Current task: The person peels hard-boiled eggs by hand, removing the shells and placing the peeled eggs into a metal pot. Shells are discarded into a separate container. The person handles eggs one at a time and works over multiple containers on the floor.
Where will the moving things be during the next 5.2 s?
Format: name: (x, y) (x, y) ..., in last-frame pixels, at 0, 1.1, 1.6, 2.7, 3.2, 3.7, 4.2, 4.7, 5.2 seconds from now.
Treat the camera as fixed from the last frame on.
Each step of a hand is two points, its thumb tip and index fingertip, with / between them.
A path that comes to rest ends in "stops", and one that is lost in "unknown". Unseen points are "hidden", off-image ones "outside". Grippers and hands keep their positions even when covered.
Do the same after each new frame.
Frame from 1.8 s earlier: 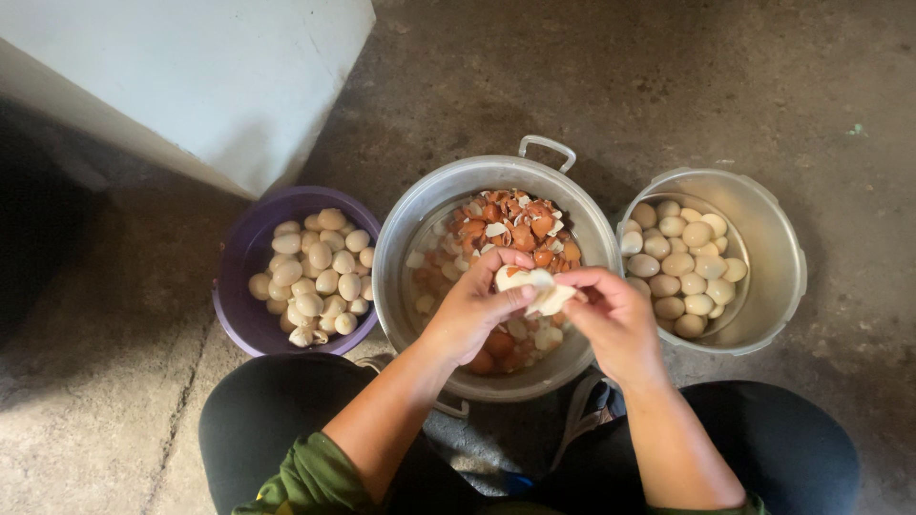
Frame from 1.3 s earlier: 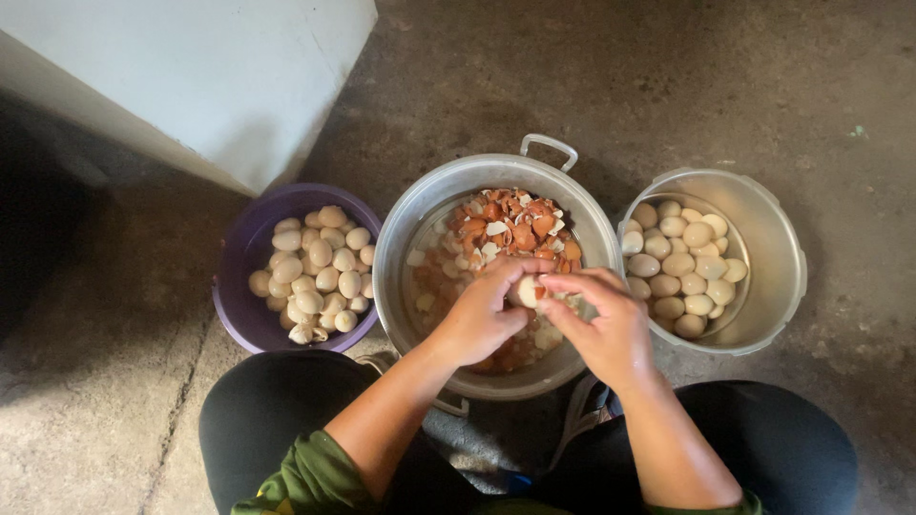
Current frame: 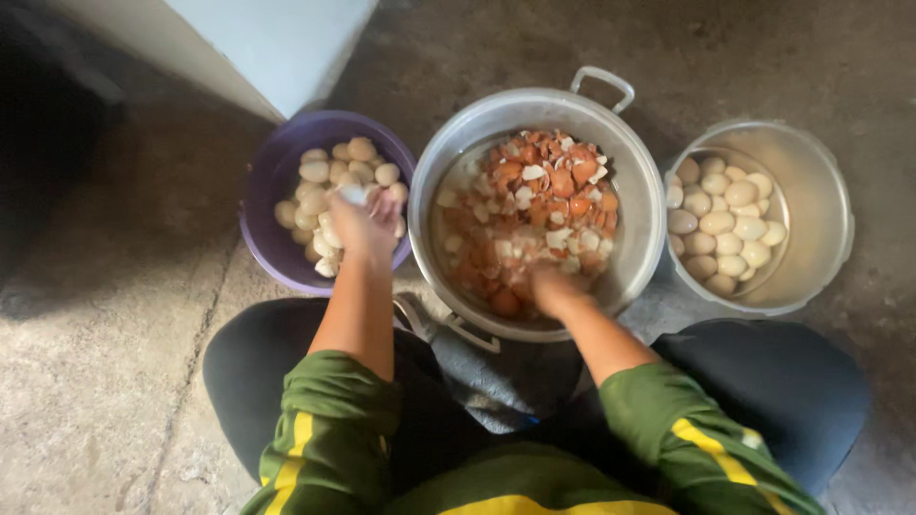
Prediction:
brown boiled egg: hidden (538, 308) (538, 273) (605, 232) stops
left hand: (330, 189)/(356, 186) (508, 179)/(512, 180) (508, 177)/(515, 178) (587, 241)/(598, 209) (595, 251)/(612, 208) (597, 245)/(604, 204) (597, 250)/(605, 207) (599, 247)/(608, 201) (610, 259)/(604, 207)
right hand: (538, 289)/(526, 286) (531, 320)/(530, 299) (524, 285)/(543, 262) (603, 257)/(634, 210) (614, 253)/(635, 236) (619, 258)/(636, 250) (609, 260)/(627, 235) (618, 251)/(634, 215) (617, 250)/(628, 208)

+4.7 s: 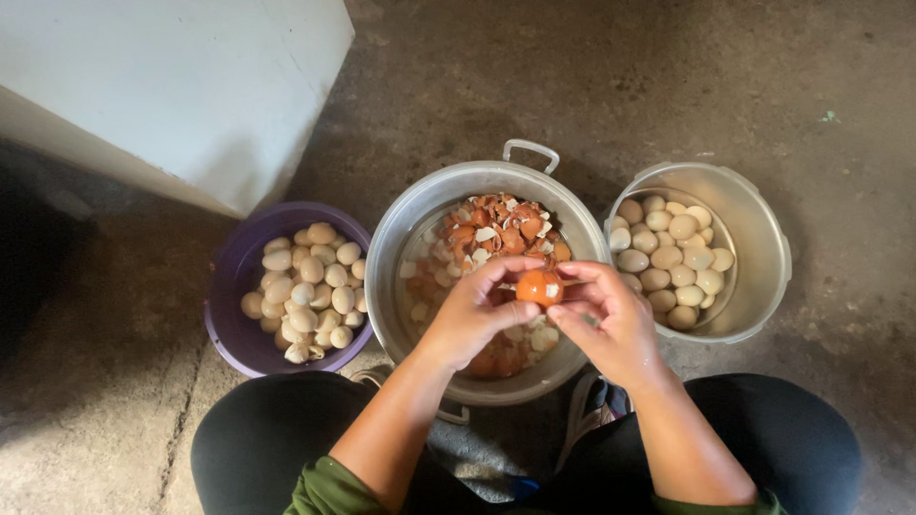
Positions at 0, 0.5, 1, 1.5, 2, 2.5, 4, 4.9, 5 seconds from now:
left hand: (537, 311)/(540, 264) (550, 320)/(537, 270) (545, 318)/(532, 272) (534, 308)/(533, 264) (540, 308)/(529, 266) (523, 285)/(524, 261) (541, 320)/(537, 269) (538, 321)/(534, 265) (533, 319)/(533, 265)
right hand: (558, 310)/(567, 273) (558, 308)/(560, 268) (556, 306)/(555, 267) (579, 279)/(566, 264) (554, 298)/(543, 269) (568, 290)/(550, 262) (564, 278)/(560, 261) (556, 305)/(549, 266) (560, 302)/(551, 267)

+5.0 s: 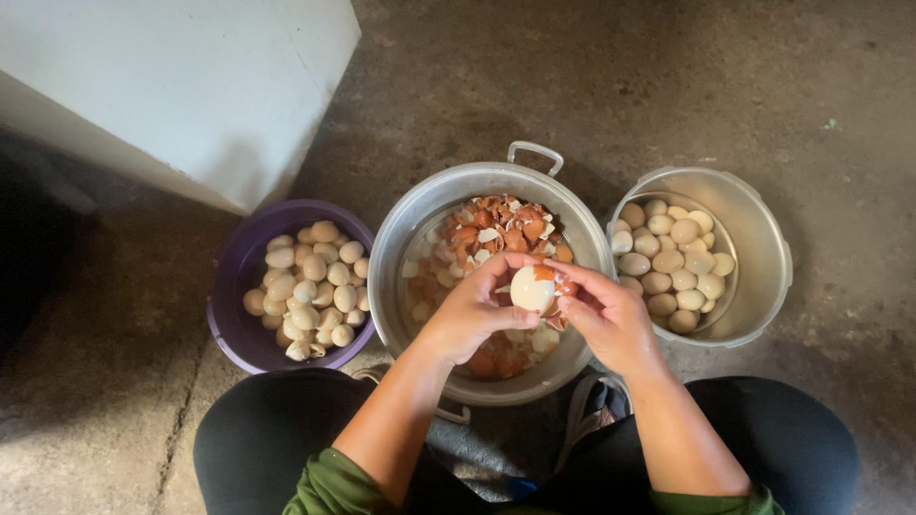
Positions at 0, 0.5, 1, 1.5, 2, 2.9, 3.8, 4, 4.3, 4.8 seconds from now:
brown boiled egg: (535, 289) (520, 283) (526, 287) (522, 285) (525, 289) hidden (470, 307) (500, 302) (521, 302) (550, 291)
left hand: (536, 319)/(536, 266) (532, 310)/(531, 260) (537, 319)/(535, 265) (535, 316)/(534, 265) (535, 321)/(539, 268) (472, 280)/(477, 285) (480, 307)/(492, 289) (483, 316)/(501, 292) (461, 290)/(468, 286) (502, 364)/(497, 353)
right hand: (563, 303)/(554, 268) (583, 293)/(581, 266) (562, 288)/(559, 272) (543, 304)/(547, 279) (568, 285)/(565, 272) (504, 321)/(504, 315) (492, 285)/(484, 289) (514, 268)/(490, 282) (531, 267)/(507, 282) (534, 312)/(542, 301)

